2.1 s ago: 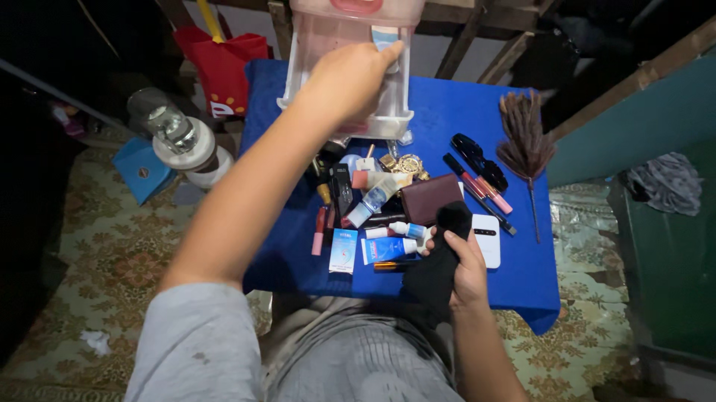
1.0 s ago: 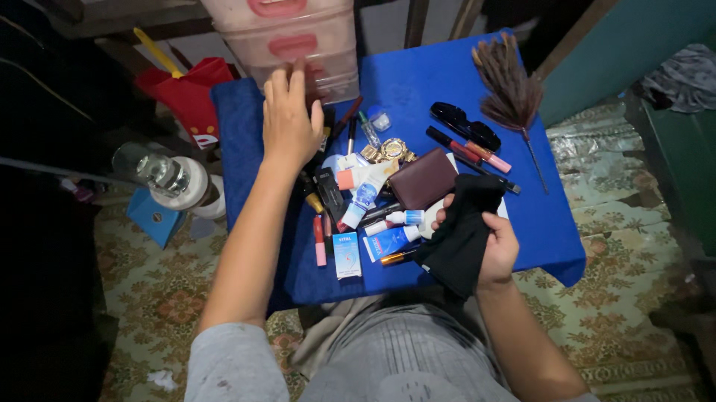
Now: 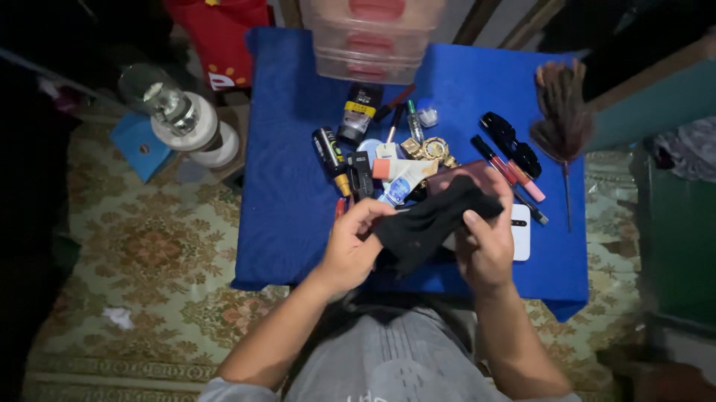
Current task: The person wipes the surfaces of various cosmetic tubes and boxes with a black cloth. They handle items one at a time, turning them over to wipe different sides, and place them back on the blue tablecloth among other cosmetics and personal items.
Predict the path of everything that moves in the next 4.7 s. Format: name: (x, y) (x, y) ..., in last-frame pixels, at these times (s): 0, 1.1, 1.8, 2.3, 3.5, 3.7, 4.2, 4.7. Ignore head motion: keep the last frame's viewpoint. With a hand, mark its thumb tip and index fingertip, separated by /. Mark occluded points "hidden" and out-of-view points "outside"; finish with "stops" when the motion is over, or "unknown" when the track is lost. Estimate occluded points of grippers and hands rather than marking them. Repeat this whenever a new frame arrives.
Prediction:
black cloth: (431, 227) (517, 291) (443, 335) (491, 335) (420, 206) (461, 252) (449, 207) (502, 213)
left hand: (392, 227)/(395, 216) (374, 310)/(373, 282) (338, 340)/(351, 327) (386, 312)/(377, 318) (412, 188)/(376, 136) (424, 237)/(443, 200) (444, 245)/(436, 201) (353, 234)/(355, 222)
right hand: (467, 216)/(485, 171) (664, 280)/(679, 263) (566, 304)/(596, 300) (582, 349)/(612, 338) (461, 290)/(452, 258) (465, 280)/(461, 258) (425, 267)/(468, 214) (513, 228)/(510, 186)

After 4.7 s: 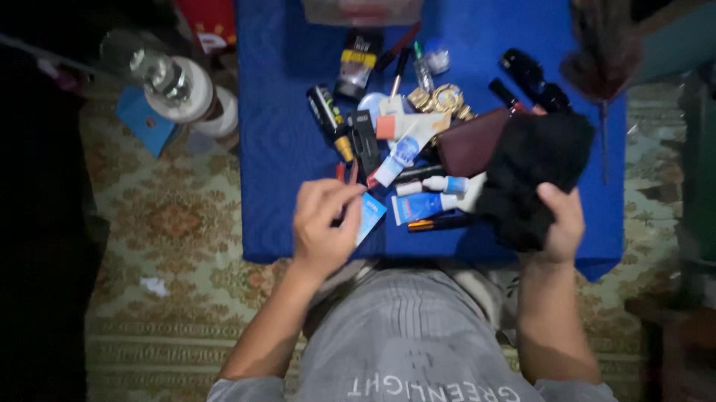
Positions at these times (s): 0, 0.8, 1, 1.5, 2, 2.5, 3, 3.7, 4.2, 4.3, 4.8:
black cloth: (534, 173) (482, 181) (424, 182) (443, 172) (485, 169) (481, 163) (484, 156) (481, 165) (441, 176) (459, 167) (468, 164)
small blue and white box: (368, 216) (362, 189) (372, 186) (400, 175) (434, 161) (438, 184) (437, 165) (422, 151) (415, 172) (426, 173) (430, 183)
left hand: (360, 203)/(361, 190) (361, 187)/(360, 161) (427, 193)/(420, 144) (430, 176)/(434, 134) (445, 194)/(419, 138) (424, 197)/(429, 156) (424, 179)/(431, 147) (423, 182)/(417, 134) (408, 180)/(424, 148) (414, 184)/(428, 151) (431, 202)/(435, 162)
right hand: (546, 191)/(545, 141) (492, 194)/(508, 155) (420, 219)/(436, 169) (439, 199)/(462, 158) (513, 157)/(484, 127) (469, 172)/(485, 141) (464, 172)/(469, 132) (475, 173)/(484, 138) (439, 196)/(453, 149) (451, 179)/(477, 133) (457, 171)/(477, 140)

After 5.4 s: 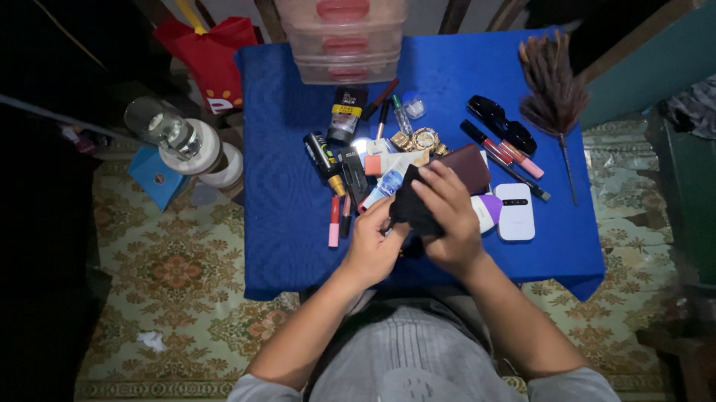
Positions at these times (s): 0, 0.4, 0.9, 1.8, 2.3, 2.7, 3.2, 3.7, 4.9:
black cloth: (414, 204) (457, 179) (422, 198) (435, 180) (444, 183) (435, 184) (440, 193) (429, 183) (477, 217)
small blue and white box: (423, 205) (427, 202) (402, 196) (413, 186) (424, 212) (418, 210) (401, 205) (399, 184) (449, 211)
left hand: (410, 217)/(412, 187) (415, 218)/(413, 181) (396, 199)/(406, 173) (404, 204)/(407, 175) (423, 224)/(426, 195) (416, 223)/(416, 193) (414, 221)/(403, 182) (414, 203)/(404, 168) (371, 314)/(362, 285)
right hand: (418, 215)/(417, 184) (457, 178)/(472, 147) (414, 222)/(435, 178) (437, 198)/(450, 158) (445, 187)/(450, 158) (437, 198)/(438, 163) (426, 214)/(431, 172) (433, 199)/(440, 158) (463, 210)/(472, 179)

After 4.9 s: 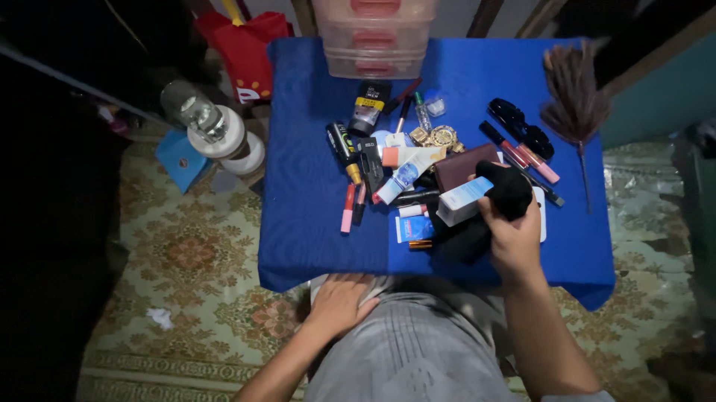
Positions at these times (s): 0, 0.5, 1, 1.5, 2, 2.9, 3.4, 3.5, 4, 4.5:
black cloth: (492, 207) (497, 215) (503, 212) (495, 225) (515, 251) (539, 259) (510, 240) (495, 234) (496, 188) (428, 162)
small blue and white box: (464, 200) (469, 204) (472, 203) (463, 213) (484, 234) (506, 238) (480, 220) (461, 219) (427, 190) (416, 142)
left hand: (378, 302)/(371, 275) (381, 205)/(362, 183) (370, 192)/(350, 173) (365, 192)/(348, 173) (363, 195)/(347, 175) (372, 223)/(360, 201) (384, 317)/(390, 283) (401, 294)/(397, 244) (425, 206)/(415, 172) (411, 156)/(426, 135)
right hand: (479, 199)/(489, 170) (484, 204)/(498, 173) (490, 203)/(506, 170) (481, 215)/(496, 183) (503, 241)/(520, 207) (536, 241)/(549, 205) (508, 222)/(526, 195) (487, 220)/(504, 195) (494, 182)/(516, 157) (423, 194)/(439, 147)

